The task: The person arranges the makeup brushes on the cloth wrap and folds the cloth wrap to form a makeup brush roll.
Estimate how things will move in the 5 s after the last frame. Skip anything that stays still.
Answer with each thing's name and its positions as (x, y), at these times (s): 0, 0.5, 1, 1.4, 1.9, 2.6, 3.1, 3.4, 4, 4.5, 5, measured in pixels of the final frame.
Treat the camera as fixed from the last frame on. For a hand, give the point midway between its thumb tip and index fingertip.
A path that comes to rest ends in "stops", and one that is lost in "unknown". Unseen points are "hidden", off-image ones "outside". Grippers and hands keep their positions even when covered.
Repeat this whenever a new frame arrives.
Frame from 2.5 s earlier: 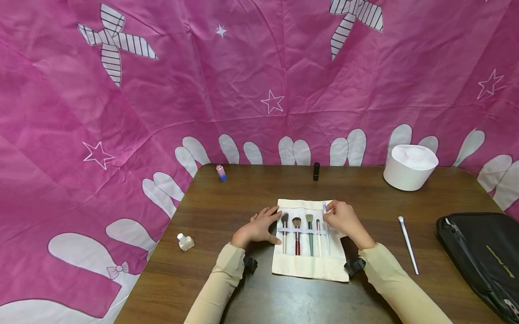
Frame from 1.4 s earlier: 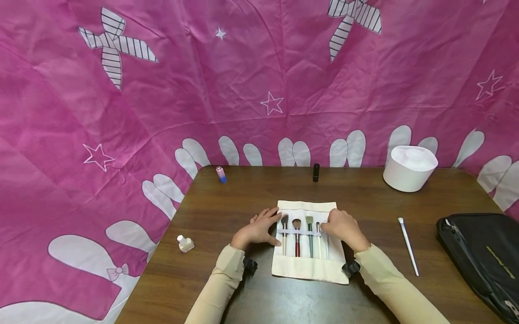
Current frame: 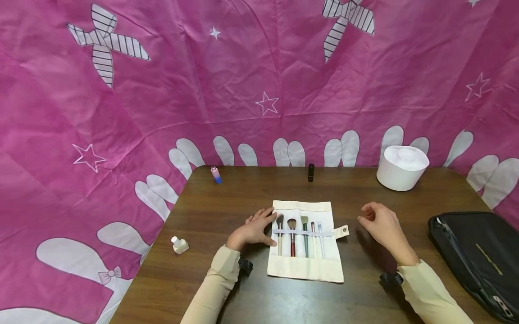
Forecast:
long white makeup brush: (403, 247) (404, 249) (399, 244) (389, 234) (367, 212) (335, 204) (330, 211) (329, 216) (329, 227) (330, 233) (330, 237)
right hand: (359, 216) (391, 230) (396, 234) (382, 224) (364, 200) (336, 194) (328, 202) (326, 205) (325, 218) (326, 220) (328, 227)

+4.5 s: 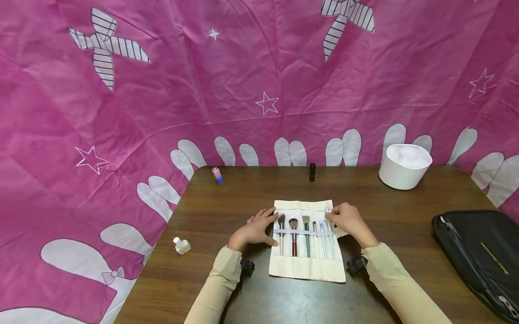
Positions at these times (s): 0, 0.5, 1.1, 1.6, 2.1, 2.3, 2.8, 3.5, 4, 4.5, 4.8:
long white makeup brush: (331, 233) (331, 237) (333, 240) (332, 238) (332, 238) (332, 238) (332, 239) (330, 228) (319, 215) (314, 213) (313, 212)
thin pale blue makeup brush: (324, 240) (324, 240) (324, 240) (324, 240) (324, 240) (324, 240) (324, 241) (325, 233) (317, 221) stops
right hand: (328, 220) (329, 226) (331, 231) (327, 229) (294, 253) (288, 267) (286, 279) (308, 282) (331, 267) (344, 269) (349, 271)

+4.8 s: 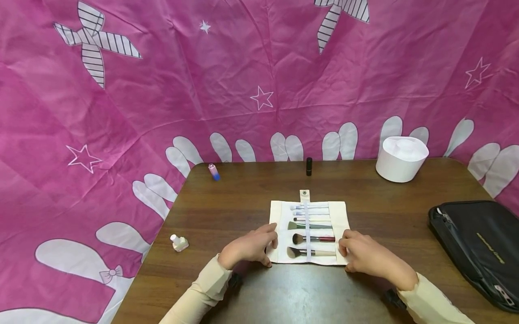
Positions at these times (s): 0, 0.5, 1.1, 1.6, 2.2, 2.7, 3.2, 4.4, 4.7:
cream cloth brush wrap: (308, 233) (309, 228) (310, 222) stops
left hand: (268, 260) (265, 254) (269, 227) (271, 215) (294, 231) (292, 232) (292, 224) (296, 216) (302, 224)
right hand: (345, 265) (346, 254) (342, 226) (340, 216) (340, 215) (326, 229) (325, 227) (324, 213) (316, 211)

